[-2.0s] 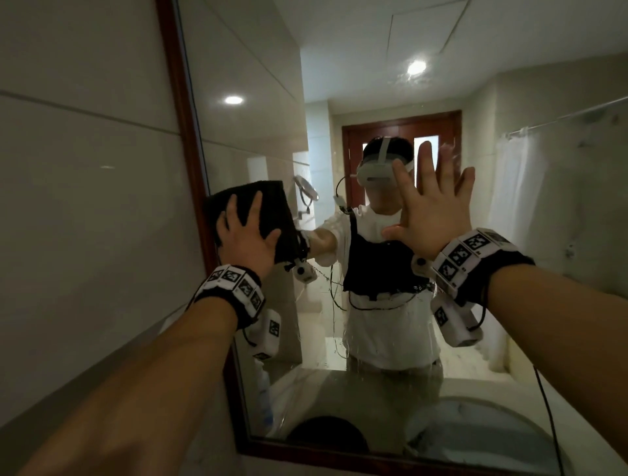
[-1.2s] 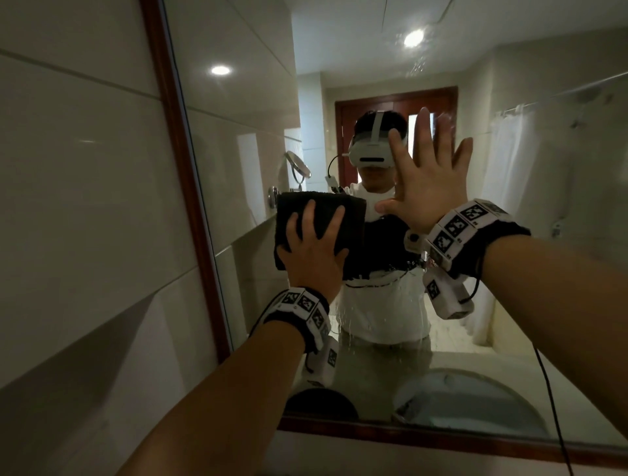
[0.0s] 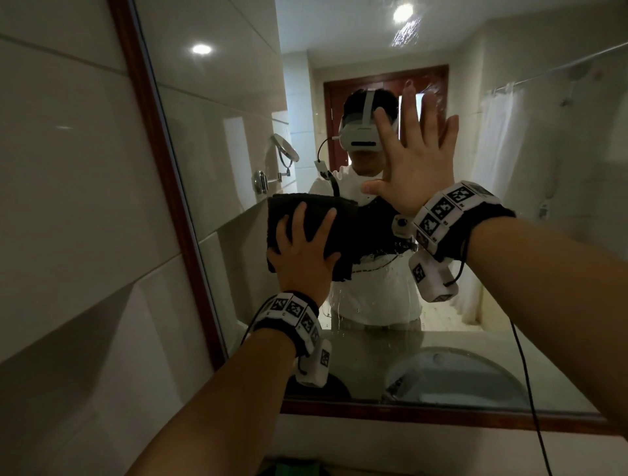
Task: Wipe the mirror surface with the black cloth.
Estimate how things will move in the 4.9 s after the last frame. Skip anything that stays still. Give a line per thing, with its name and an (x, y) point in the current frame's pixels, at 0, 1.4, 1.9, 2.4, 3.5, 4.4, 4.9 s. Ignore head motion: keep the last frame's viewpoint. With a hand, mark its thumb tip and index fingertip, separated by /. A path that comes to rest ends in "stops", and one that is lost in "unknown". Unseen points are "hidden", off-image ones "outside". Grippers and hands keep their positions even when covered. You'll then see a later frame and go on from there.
black folded cloth: (311, 237) (348, 225) (329, 204) (389, 190) (431, 224) (375, 246) (455, 260)
left hand: (336, 253)/(328, 212) (384, 241)/(370, 196) (357, 218)/(336, 174) (421, 208)/(414, 157) (456, 248)/(457, 199) (397, 263)/(385, 222) (482, 277)/(475, 238)
right hand: (360, 185)/(383, 109) (503, 217)/(542, 144) (500, 215)/(542, 143) (501, 215)/(544, 143) (501, 215)/(542, 146) (555, 246)/(590, 185) (553, 246)/(587, 187)

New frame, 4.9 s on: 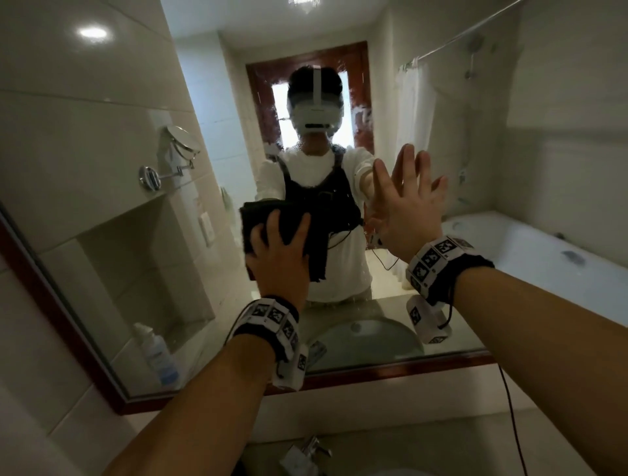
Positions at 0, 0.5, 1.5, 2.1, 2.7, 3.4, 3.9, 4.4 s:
black folded cloth: (285, 240) (245, 199) (316, 196) (397, 183) (381, 137) (328, 72) (277, 136) (369, 184)
left hand: (310, 253)/(302, 217) (275, 213)/(253, 171) (289, 198)/(293, 171) (241, 213)/(221, 171) (239, 214)/(219, 172) (241, 217)/(218, 172) (237, 208)/(218, 173) (242, 214)/(219, 169)
right hand: (368, 217)/(380, 162) (366, 222)/(383, 166) (316, 203)/(321, 175) (381, 195)/(404, 157) (361, 147)/(364, 102) (309, 98)/(300, 48) (267, 179)/(244, 140) (358, 203)/(359, 172)

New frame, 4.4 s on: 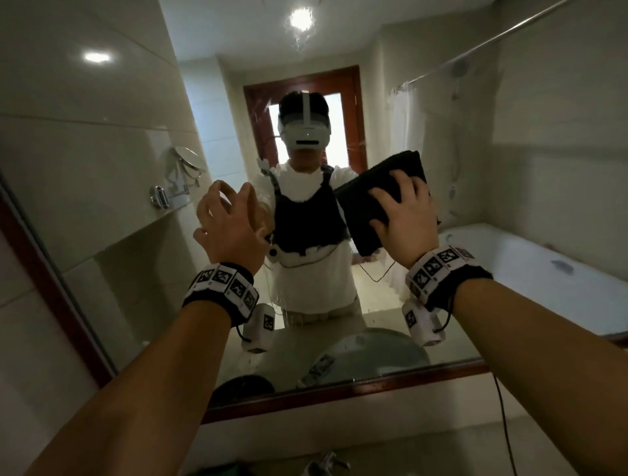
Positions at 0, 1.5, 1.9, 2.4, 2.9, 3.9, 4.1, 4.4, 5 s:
black folded cloth: (385, 202) (314, 285) (378, 279) (306, 289) (364, 309) (315, 341) (349, 339) (395, 338) (381, 365)
left hand: (265, 231)/(246, 190) (262, 266)/(242, 225) (263, 265)/(242, 225) (251, 291)/(240, 252) (267, 298)/(241, 262) (267, 298)/(242, 263) (267, 299)/(243, 264) (268, 302)/(245, 267) (268, 343)/(241, 312)
right hand: (375, 220)/(375, 191) (306, 296)/(306, 280) (374, 282)/(379, 268) (297, 298)/(295, 282) (357, 319)/(357, 305) (308, 355)/(310, 339) (343, 350)/(345, 335) (392, 345)/(394, 333) (377, 373)/(380, 360)

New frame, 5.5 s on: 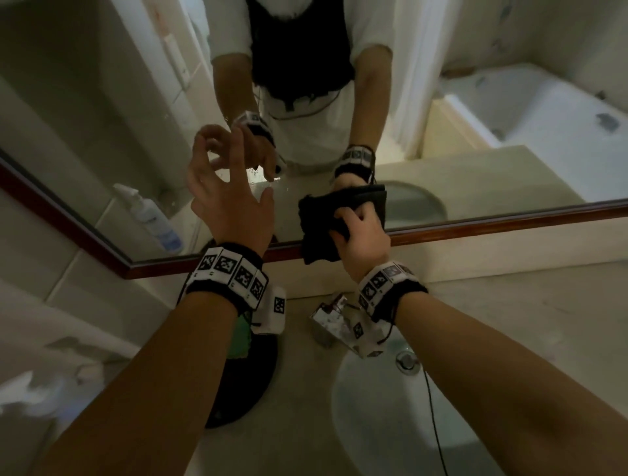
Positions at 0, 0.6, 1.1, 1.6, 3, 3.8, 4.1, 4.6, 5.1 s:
black folded cloth: (342, 224) (416, 204) (287, 173) (272, 133) (215, 86) (63, 151) (63, 153) (211, 161) (185, 173)
left hand: (268, 188)/(233, 133) (265, 189)/(233, 135) (247, 196)/(234, 166) (266, 165)/(275, 152) (252, 91)/(217, 56) (89, 151)/(40, 133) (93, 153)/(43, 138) (241, 160)/(207, 134) (214, 175)/(181, 155)
right hand: (333, 232)/(338, 216) (412, 209)/(418, 196) (287, 185)/(281, 161) (288, 159)/(269, 116) (327, 97)/outside (256, 111)/(286, 15) (261, 115)/(286, 17) (262, 113)/(289, 24) (259, 110)/(290, 27)

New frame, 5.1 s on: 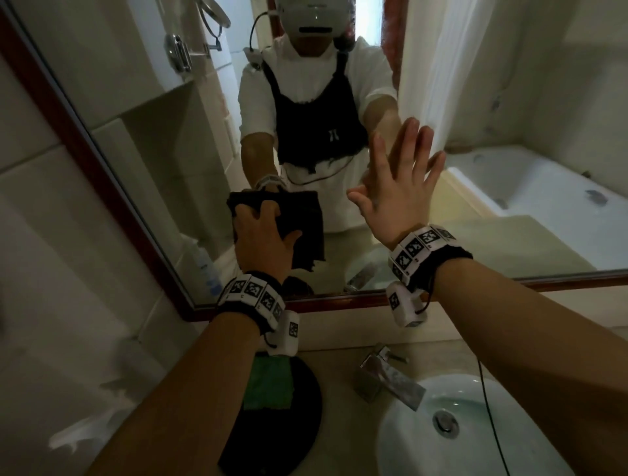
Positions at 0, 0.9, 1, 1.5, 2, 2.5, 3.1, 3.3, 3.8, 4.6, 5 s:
black folded cloth: (277, 231) (195, 255) (199, 258) (267, 264) (290, 259) (203, 265) (171, 166) (151, 106) (228, 47) (183, 149) (205, 237)
left hand: (299, 234)/(276, 217) (207, 262)/(182, 249) (213, 265)/(187, 252) (287, 265)/(261, 255) (310, 261)/(286, 250) (216, 268)/(185, 257) (197, 165)/(150, 139) (182, 105)/(128, 65) (267, 63)/outside (215, 166)/(163, 121) (227, 248)/(187, 222)
right hand: (350, 188)/(382, 136) (360, 235)/(385, 182) (360, 235)/(385, 183) (359, 240)/(384, 185) (357, 238)/(383, 187) (359, 238)/(385, 186) (377, 137)/(393, 83) (374, 113)/(404, 28) (373, 113)/(407, 31) (370, 130)/(399, 56) (382, 246)/(405, 195)

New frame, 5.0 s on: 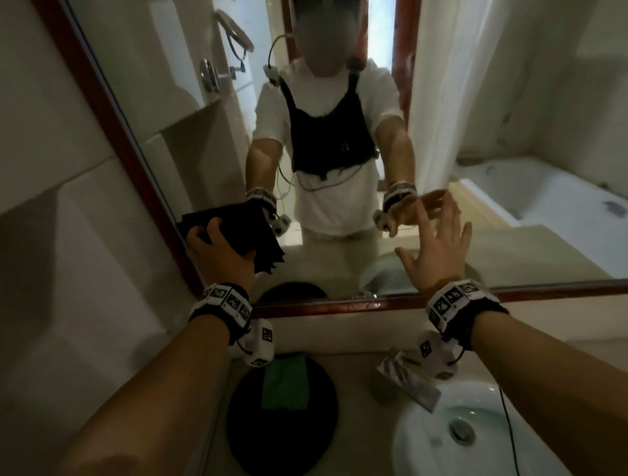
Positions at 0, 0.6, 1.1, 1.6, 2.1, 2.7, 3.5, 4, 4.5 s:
black folded cloth: (232, 239) (234, 288) (278, 291) (358, 287) (396, 277) (383, 238) (466, 245) (458, 250) (416, 270)
left hand: (251, 250)/(216, 225) (261, 294)/(229, 282) (301, 294)/(273, 281) (378, 294)/(352, 279) (413, 282)/(388, 267) (400, 244)/(374, 218) (459, 261)/(460, 231) (391, 236)/(392, 216) (337, 244)/(333, 207)
right hand: (398, 250)/(419, 202) (384, 268)/(418, 225) (388, 270)/(413, 229) (466, 261)/(485, 222) (492, 266)/(500, 224) (502, 265)/(503, 227) (473, 263)/(466, 245) (441, 260)/(461, 238) (394, 276)/(410, 265)

